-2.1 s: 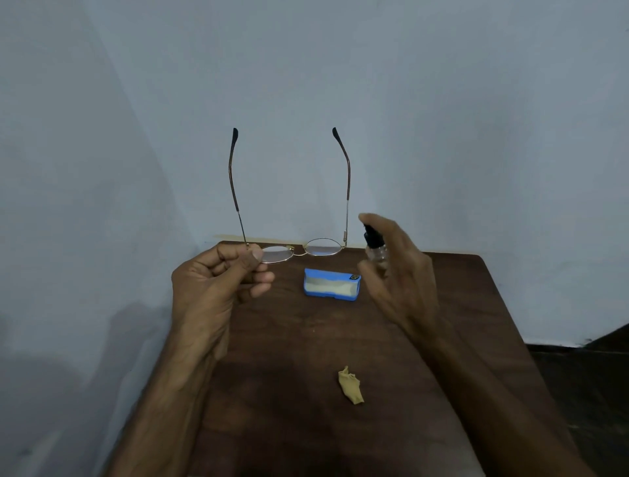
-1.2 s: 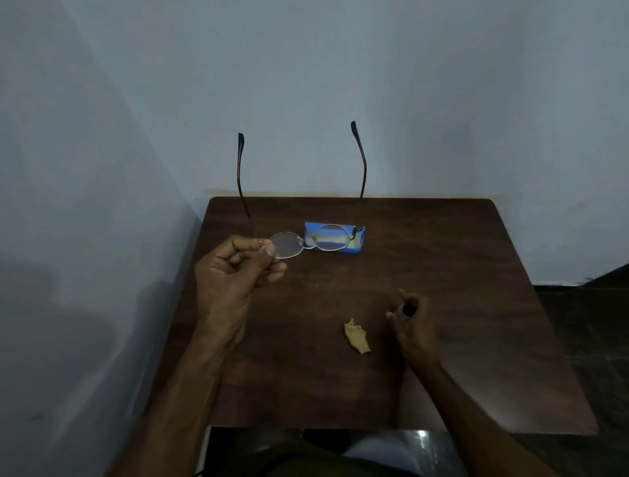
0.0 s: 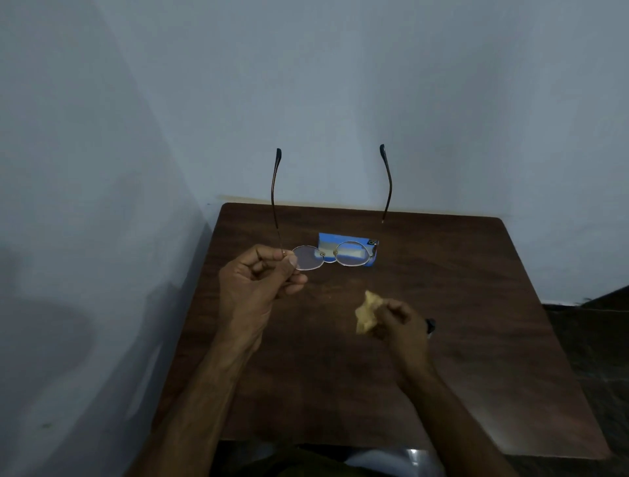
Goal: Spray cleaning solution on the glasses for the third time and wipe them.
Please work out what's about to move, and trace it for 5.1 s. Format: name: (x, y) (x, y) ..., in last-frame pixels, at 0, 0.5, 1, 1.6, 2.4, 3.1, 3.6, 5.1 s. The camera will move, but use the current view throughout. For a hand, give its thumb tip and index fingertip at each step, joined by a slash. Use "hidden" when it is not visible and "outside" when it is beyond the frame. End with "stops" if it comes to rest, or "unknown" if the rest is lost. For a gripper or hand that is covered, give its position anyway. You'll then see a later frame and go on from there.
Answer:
wire-frame eyeglasses: (330, 259) (336, 270) (337, 282) (329, 264) (333, 275) (339, 270) (339, 273) (361, 290)
yellow cleaning cloth: (368, 312) (380, 275) (398, 239) (370, 236) (401, 183) (400, 236) (407, 212) (457, 193)
left hand: (293, 260)/(292, 257) (302, 271)/(299, 268) (304, 281)/(300, 279) (294, 266)/(292, 262) (301, 276)/(299, 273) (304, 272)/(300, 273) (306, 275)/(302, 274) (361, 295)/(365, 295)
right hand: (372, 308)/(372, 307) (393, 280)/(384, 255) (398, 237)/(401, 225) (371, 243)/(375, 236) (403, 189)/(400, 189) (388, 240)/(387, 235) (401, 211)/(400, 212) (437, 182)/(432, 193)

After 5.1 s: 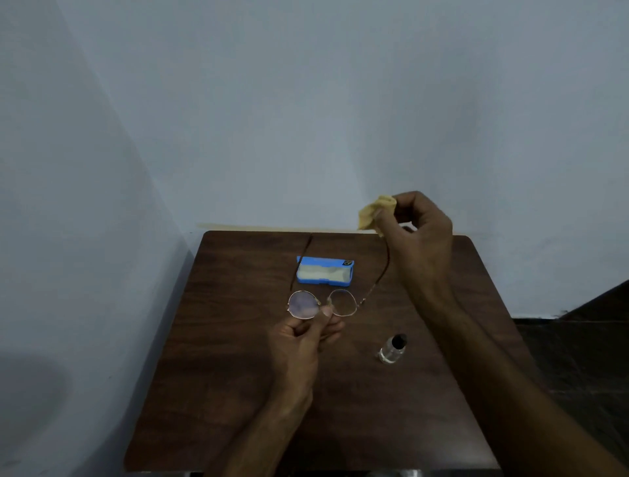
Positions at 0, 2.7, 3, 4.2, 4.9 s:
wire-frame eyeglasses: (323, 305) (308, 310) (299, 302) (324, 308) (315, 298)
yellow cleaning cloth: (375, 213) (282, 242) (308, 251) (365, 376) (365, 376)
left hand: (327, 311)/(331, 311) (317, 319)/(324, 321) (305, 307)/(311, 306) (330, 313)/(332, 313) (323, 303)/(329, 303)
right hand: (381, 205)/(379, 214) (290, 238)/(288, 239) (315, 258)/(312, 246) (373, 307)/(375, 290) (341, 309)/(330, 294)

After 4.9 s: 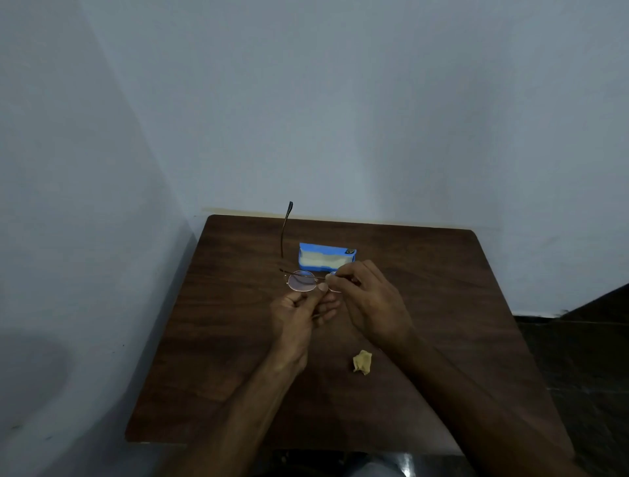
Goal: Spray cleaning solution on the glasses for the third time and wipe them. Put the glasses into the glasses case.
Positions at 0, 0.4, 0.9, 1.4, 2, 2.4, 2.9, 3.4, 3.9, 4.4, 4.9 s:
wire-frame eyeglasses: (316, 282) (322, 285) (305, 280) (309, 282) (338, 264) (351, 264) (344, 251) (329, 254) stops
blue glasses case: (326, 258) (326, 258) (326, 258) (326, 258) (326, 258) (326, 258) (343, 214) (335, 226) (330, 239) (329, 246) (327, 255)
left hand: (324, 287)/(330, 287) (328, 290)/(334, 295) (309, 284)/(316, 285) (314, 285)/(319, 287) (320, 298)/(330, 300) (304, 272)/(305, 263) (315, 261)/(314, 241) (320, 262)/(315, 238) (322, 260)/(315, 240) (321, 261)/(317, 241) (323, 267)/(318, 247)
right hand: (341, 294)/(331, 278) (320, 225)/(284, 198) (345, 254)/(337, 251) (343, 292)/(338, 269) (365, 271)/(363, 268) (372, 268)/(371, 267) (362, 251)/(362, 253) (348, 250)/(347, 252) (345, 258)/(346, 259) (346, 255)/(346, 251) (346, 260)/(348, 251)

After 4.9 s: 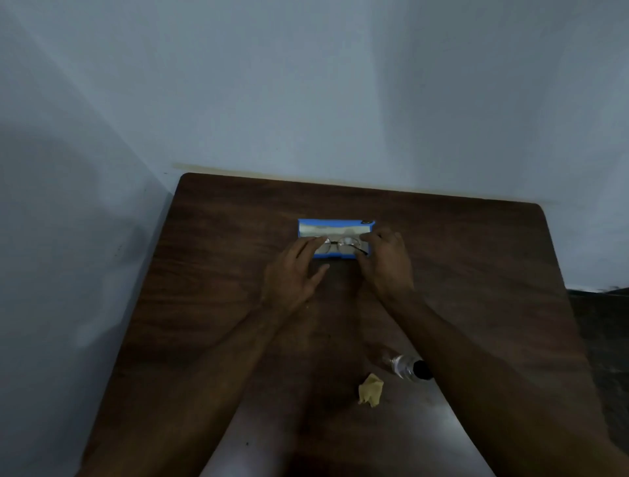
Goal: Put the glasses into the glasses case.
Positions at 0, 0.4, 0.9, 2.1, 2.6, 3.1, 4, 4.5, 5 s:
yellow cleaning cloth: (371, 390) (371, 390) (364, 397) (354, 382) (368, 387) (368, 368) (349, 356) (342, 321) (344, 278)
left hand: (327, 265)/(321, 236) (338, 331)/(327, 309) (327, 386)/(333, 373) (334, 376)/(356, 370) (334, 367)/(349, 364) (361, 387)/(348, 365) (337, 357)/(347, 356) (332, 320)/(343, 312) (337, 282)/(339, 274)
right hand: (360, 253)/(364, 239) (345, 334)/(348, 318) (370, 403)/(367, 388) (376, 394)/(362, 372) (380, 390)/(379, 379) (374, 385)/(387, 366) (366, 361)/(357, 349) (352, 325)/(351, 318) (355, 287)/(361, 268)

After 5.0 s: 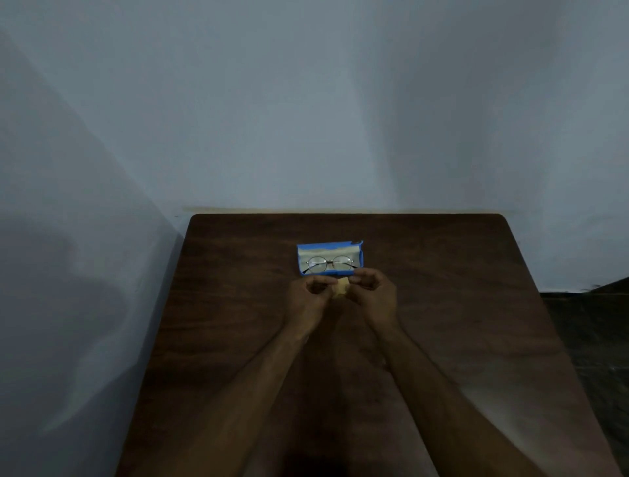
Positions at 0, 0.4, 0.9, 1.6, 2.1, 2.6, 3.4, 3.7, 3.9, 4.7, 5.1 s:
yellow cleaning cloth: (341, 287) (332, 262) (330, 262) (335, 264) (330, 263) hidden hidden hidden hidden hidden hidden
blue glasses case: (330, 259) (330, 259) (330, 259) (330, 259) (330, 261) (330, 265) (319, 222) (314, 220) stops
left hand: (335, 290)/(336, 282) (326, 264)/(325, 259) (323, 262)/(320, 256) (324, 266)/(324, 261) (301, 236)/(300, 252) (304, 259)/(298, 248) (291, 218)/(283, 216) (290, 214)/(284, 216) (292, 213)/(284, 215) (320, 342)/(312, 321) (322, 351)/(315, 333)
right hand: (351, 293)/(354, 277) (341, 265)/(341, 261) (338, 267)/(335, 260) (350, 263)/(348, 262) (365, 231)/(360, 249) (360, 258)/(368, 252) (348, 220)/(349, 218) (342, 218)/(344, 215) (341, 217)/(345, 214) (355, 407)/(358, 385) (394, 378)/(425, 366)

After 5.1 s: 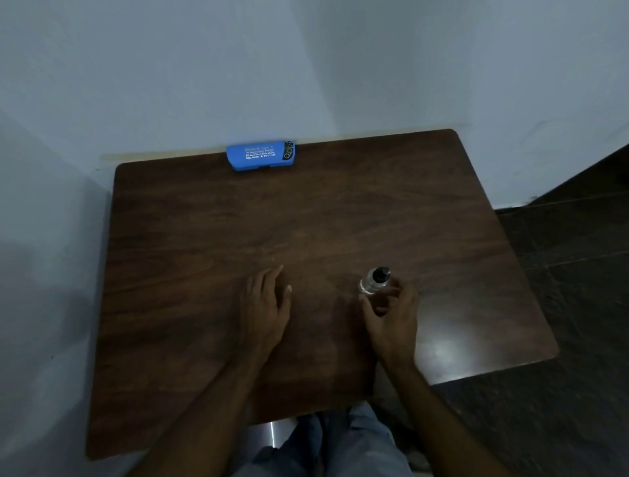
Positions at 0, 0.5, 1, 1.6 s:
clear spray bottle with black nozzle: (374, 281) (357, 223) (320, 140) (314, 137)
left hand: (287, 286)/(278, 270) (285, 211)/(264, 191) (284, 204)/(262, 186) (283, 204)/(260, 184)
right hand: (361, 297)/(389, 281) (342, 226)/(359, 212) (322, 151)/(325, 142) (307, 151)/(319, 129)

